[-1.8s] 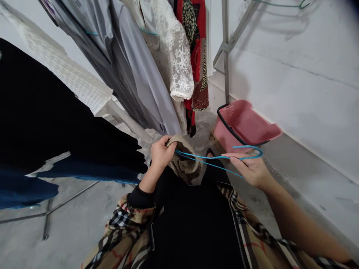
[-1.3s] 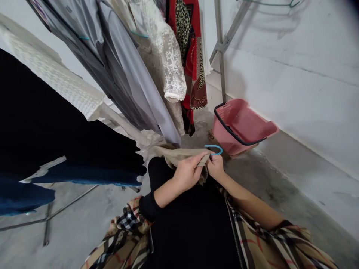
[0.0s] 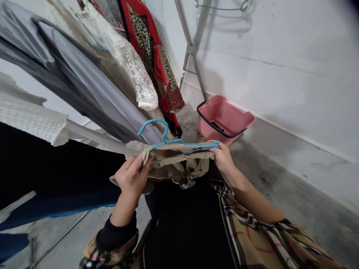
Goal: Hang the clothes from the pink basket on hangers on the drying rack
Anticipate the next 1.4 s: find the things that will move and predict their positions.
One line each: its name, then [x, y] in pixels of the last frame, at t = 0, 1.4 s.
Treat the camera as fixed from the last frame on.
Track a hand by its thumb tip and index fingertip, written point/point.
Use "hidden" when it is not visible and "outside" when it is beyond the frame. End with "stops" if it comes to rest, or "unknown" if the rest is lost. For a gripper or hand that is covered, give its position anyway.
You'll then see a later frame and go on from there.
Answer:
blue hanger: [167, 140] [157, 149]
left hand: [149, 158]/[147, 155] [149, 163]/[149, 164]
right hand: [209, 148]/[208, 142] [217, 154]/[211, 138]

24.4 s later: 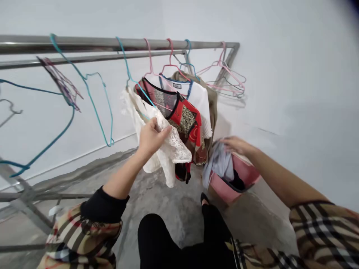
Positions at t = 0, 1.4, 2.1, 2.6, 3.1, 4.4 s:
white lace top: [163, 142] [157, 159] [173, 152] [241, 169] hidden [222, 174]
turquoise hanger: [130, 78] [135, 93] [118, 73] [126, 88] [131, 81] [131, 81]
red patterned top: [182, 123] [182, 123] [182, 123] [182, 123] [182, 123] [166, 126]
left hand: [169, 128]/[163, 127] [146, 132]/[155, 124] [72, 104]/[71, 88] [121, 129]/[113, 112] [151, 141]/[150, 130] [195, 130]/[194, 125]

